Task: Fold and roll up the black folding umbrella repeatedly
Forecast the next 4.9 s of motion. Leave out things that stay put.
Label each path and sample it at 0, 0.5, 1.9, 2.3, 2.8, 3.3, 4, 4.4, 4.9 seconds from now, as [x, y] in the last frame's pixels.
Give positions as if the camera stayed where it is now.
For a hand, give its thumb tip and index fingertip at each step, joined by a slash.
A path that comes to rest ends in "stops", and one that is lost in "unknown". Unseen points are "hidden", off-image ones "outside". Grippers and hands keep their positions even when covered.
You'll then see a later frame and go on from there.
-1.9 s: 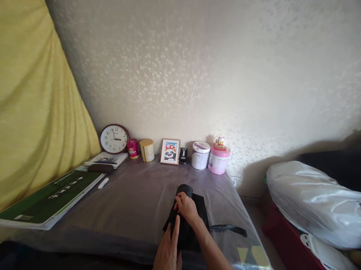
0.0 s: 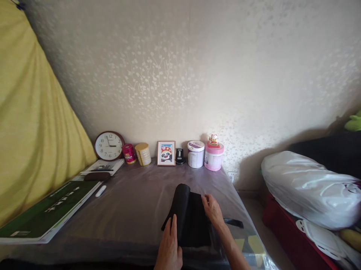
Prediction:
left hand: [173, 246]/[174, 215] [173, 250]/[173, 216] [171, 248]/[172, 224] [176, 240]/[174, 219] [171, 249]/[172, 220] [171, 253]/[171, 219] stops
right hand: [204, 197]/[203, 196] [195, 203]/[195, 199] [171, 206]/[168, 208] [170, 205]/[168, 207] [173, 208]/[168, 210] [175, 187]/[171, 189] [198, 205]/[198, 204] [190, 203]/[190, 198] [176, 201]/[176, 196]

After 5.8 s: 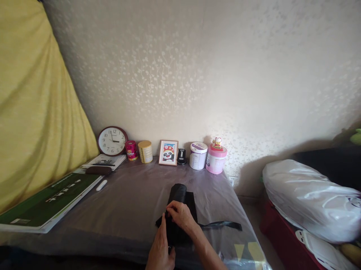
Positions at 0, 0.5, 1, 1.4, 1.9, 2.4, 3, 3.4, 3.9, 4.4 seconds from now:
right hand: [170, 209]/[166, 211] [169, 214]/[164, 211] [169, 216]/[163, 210] [170, 209]/[166, 209] [171, 193]/[167, 195] [195, 187]/[192, 186] [193, 204]/[192, 201] [184, 205]/[185, 198] [171, 205]/[169, 201] [169, 209]/[166, 206]

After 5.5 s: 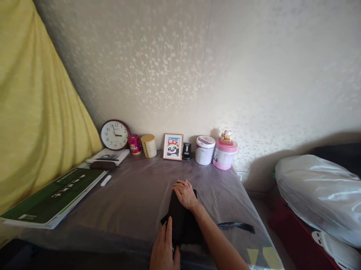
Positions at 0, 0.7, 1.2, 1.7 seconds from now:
right hand: [176, 189]/[171, 190] [204, 189]/[199, 188] [200, 201]/[197, 195] unknown

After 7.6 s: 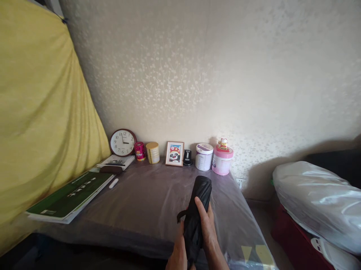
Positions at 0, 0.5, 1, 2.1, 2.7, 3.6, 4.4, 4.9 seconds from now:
black folding umbrella: [196, 218] [196, 216] [196, 217] [192, 218] [191, 216] [190, 219] [192, 219] [182, 216]
left hand: [193, 266]/[182, 222] [193, 269]/[185, 230] [197, 262]/[187, 222] [185, 247]/[188, 218] [185, 243]/[190, 220] [180, 256]/[178, 224] [171, 261]/[180, 225] [168, 241]/[165, 221]

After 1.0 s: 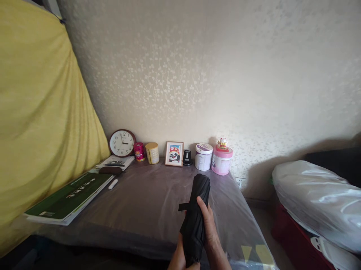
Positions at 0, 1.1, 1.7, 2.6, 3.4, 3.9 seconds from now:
black folding umbrella: [196, 217] [191, 218] [191, 216] [189, 219] [191, 219] [181, 216]
left hand: [196, 262]/[186, 222] [184, 247]/[187, 219] [185, 243]/[190, 220] [180, 257]/[178, 225] [170, 261]/[180, 225] [167, 241]/[164, 222]

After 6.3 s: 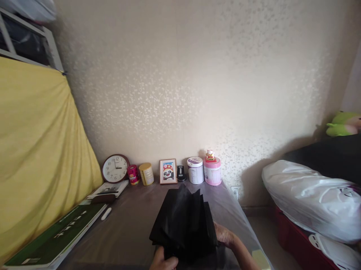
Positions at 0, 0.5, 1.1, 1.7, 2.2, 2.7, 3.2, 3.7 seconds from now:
black folding umbrella: [186, 221] [192, 225] [198, 230] [199, 230] [199, 233] stops

